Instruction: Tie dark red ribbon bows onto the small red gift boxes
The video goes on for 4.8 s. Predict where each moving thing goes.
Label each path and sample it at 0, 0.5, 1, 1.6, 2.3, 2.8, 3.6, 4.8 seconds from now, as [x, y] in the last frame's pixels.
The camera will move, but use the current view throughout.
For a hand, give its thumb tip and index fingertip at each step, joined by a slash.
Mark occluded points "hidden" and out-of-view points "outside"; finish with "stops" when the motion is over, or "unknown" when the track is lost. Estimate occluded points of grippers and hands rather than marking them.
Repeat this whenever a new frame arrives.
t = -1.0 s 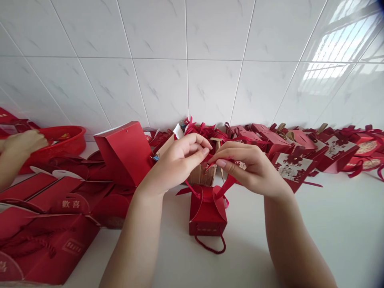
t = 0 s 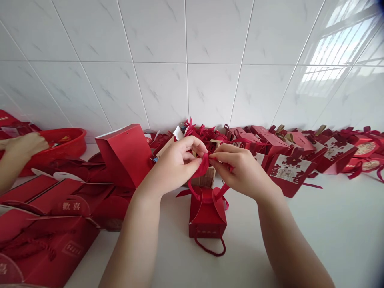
small red gift box with cord handle: [208, 214] [208, 214] [208, 214] [208, 214] [209, 221] [210, 217] [213, 221] [212, 225]
dark red satin ribbon: [203, 166] [204, 165] [206, 157] [208, 165] [204, 194] [209, 202] [212, 207] [213, 191]
left hand: [203, 160]/[206, 157] [200, 159]/[202, 154] [187, 152]/[189, 149] [171, 151]/[173, 144] [170, 182]/[149, 188] [155, 194]/[140, 205] [154, 202]/[155, 201] [204, 198]/[195, 189]
right hand: [214, 161]/[210, 169] [215, 160]/[208, 167] [230, 146]/[229, 157] [240, 158]/[237, 167] [255, 182]/[253, 187] [269, 204]/[271, 213] [276, 202]/[272, 190] [220, 194]/[214, 196]

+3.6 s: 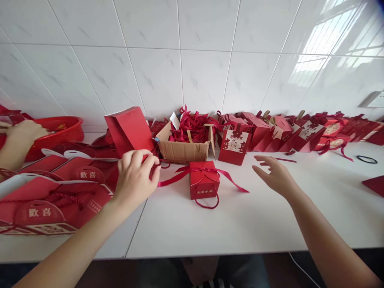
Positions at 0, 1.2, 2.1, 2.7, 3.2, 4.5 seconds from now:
small red gift box with cord handle: [204, 180] [203, 180] [203, 172] [204, 175] stops
dark red satin ribbon: [203, 170] [204, 159] [206, 159] [203, 163] [202, 162] [203, 157]
left hand: [157, 167]/[157, 167] [197, 166]/[189, 160] [205, 149]/[203, 148] [198, 168]/[181, 168] [201, 164]/[192, 171] [203, 161]/[198, 160]
right hand: [252, 166]/[251, 160] [208, 158]/[205, 161] [204, 160]/[204, 158] [202, 160]/[201, 165] [202, 161]/[202, 166] [200, 162]/[203, 174]

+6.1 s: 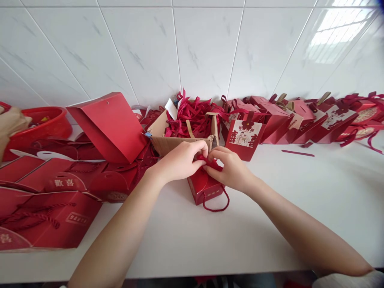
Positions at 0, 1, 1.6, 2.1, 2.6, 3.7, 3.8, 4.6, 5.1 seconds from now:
small red gift box with cord handle: [206, 184] [204, 184] [207, 182] [206, 181] [205, 184] [198, 187] stops
dark red satin ribbon: [205, 162] [206, 161] [206, 160] [205, 159] [205, 164] [200, 173] [199, 173] [199, 170] [197, 178]
left hand: [205, 161]/[205, 160] [208, 162]/[202, 152] [205, 157]/[211, 149] [201, 156]/[197, 154] [202, 169]/[199, 170] [194, 172]/[193, 175] [194, 172]/[192, 176] [194, 172]/[193, 176] [192, 169]/[194, 176]
right hand: [207, 167]/[209, 164] [212, 162]/[203, 159] [207, 165]/[209, 157] [207, 163]/[207, 155] [205, 165]/[206, 159] [224, 169]/[216, 177] [232, 176]/[227, 185] [198, 165]/[198, 160] [206, 169]/[195, 181]

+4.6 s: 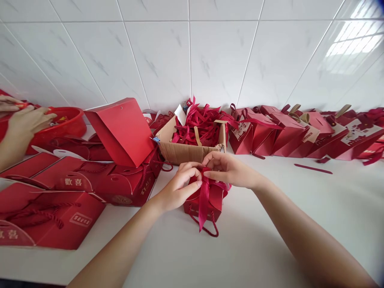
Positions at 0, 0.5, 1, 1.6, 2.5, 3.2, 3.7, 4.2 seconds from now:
dark red satin ribbon: [205, 181] [202, 189] [205, 193] [204, 192] [205, 193] [211, 190] [207, 191] [209, 188]
left hand: [200, 182]/[198, 186] [198, 178]/[199, 186] [195, 175]/[194, 183] [202, 177]/[198, 186] [201, 179]/[184, 186] [209, 183]/[183, 186] [209, 184]/[185, 189] [209, 185]/[185, 189]
right hand: [205, 175]/[205, 169] [213, 180]/[200, 192] [222, 183]/[201, 198] [221, 184]/[201, 199] [221, 186]/[203, 201] [213, 175]/[213, 174] [216, 172]/[222, 168] [228, 194]/[241, 202]

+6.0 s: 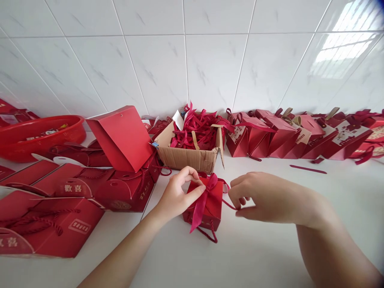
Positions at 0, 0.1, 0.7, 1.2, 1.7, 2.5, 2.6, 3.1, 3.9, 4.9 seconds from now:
small red gift box with cord handle: [204, 204] [203, 204] [203, 205] [201, 207] [201, 206] [202, 208] [203, 208] [203, 211] stops
dark red satin ribbon: [208, 190] [207, 190] [206, 190] [205, 193] [202, 197] [202, 195] [203, 195] [209, 197] [208, 200] [204, 196]
left hand: [204, 187]/[198, 181] [200, 185]/[197, 182] [199, 190]/[191, 195] [199, 189]/[190, 194] [196, 186]/[187, 191] [204, 188]/[199, 191] [205, 188]/[205, 188] [210, 193]/[193, 200] [210, 197]/[187, 198] [196, 176]/[201, 180]
right hand: [240, 213]/[249, 213] [238, 228]/[247, 217] [215, 186]/[205, 184] [216, 192]/[204, 197] [220, 198]/[202, 205] [226, 199]/[202, 206] [225, 200]/[202, 207] [223, 189]/[214, 192] [212, 182]/[211, 183] [212, 174]/[216, 181]

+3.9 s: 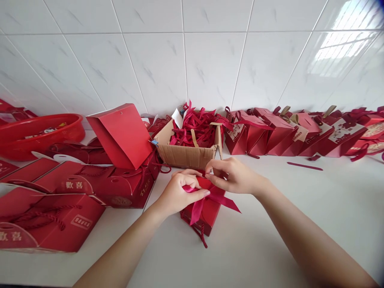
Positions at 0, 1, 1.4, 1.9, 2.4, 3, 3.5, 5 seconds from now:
small red gift box with cord handle: [202, 208] [200, 206] [200, 207] [200, 207] [196, 207] [280, 161] [302, 165] [302, 165]
dark red satin ribbon: [206, 195] [203, 191] [203, 193] [203, 193] [197, 195] [281, 146] [300, 155] [300, 155]
larger plain red gift box: [122, 137] [122, 137] [122, 137] [122, 137] [122, 137] [122, 137] [122, 137] [176, 158]
left hand: [209, 192]/[186, 193] [195, 172]/[200, 176] [187, 162]/[184, 184] [184, 160]/[187, 171] [187, 163]/[189, 172] [191, 166]/[191, 177] [191, 167]/[192, 177] [179, 157]/[147, 126]
right hand: [210, 178]/[209, 178] [211, 170]/[214, 177] [217, 156]/[217, 169] [212, 199]/[203, 169] [191, 233]/[184, 176] [270, 149]/[277, 143] [271, 136]/[278, 126] [234, 164]/[235, 124]

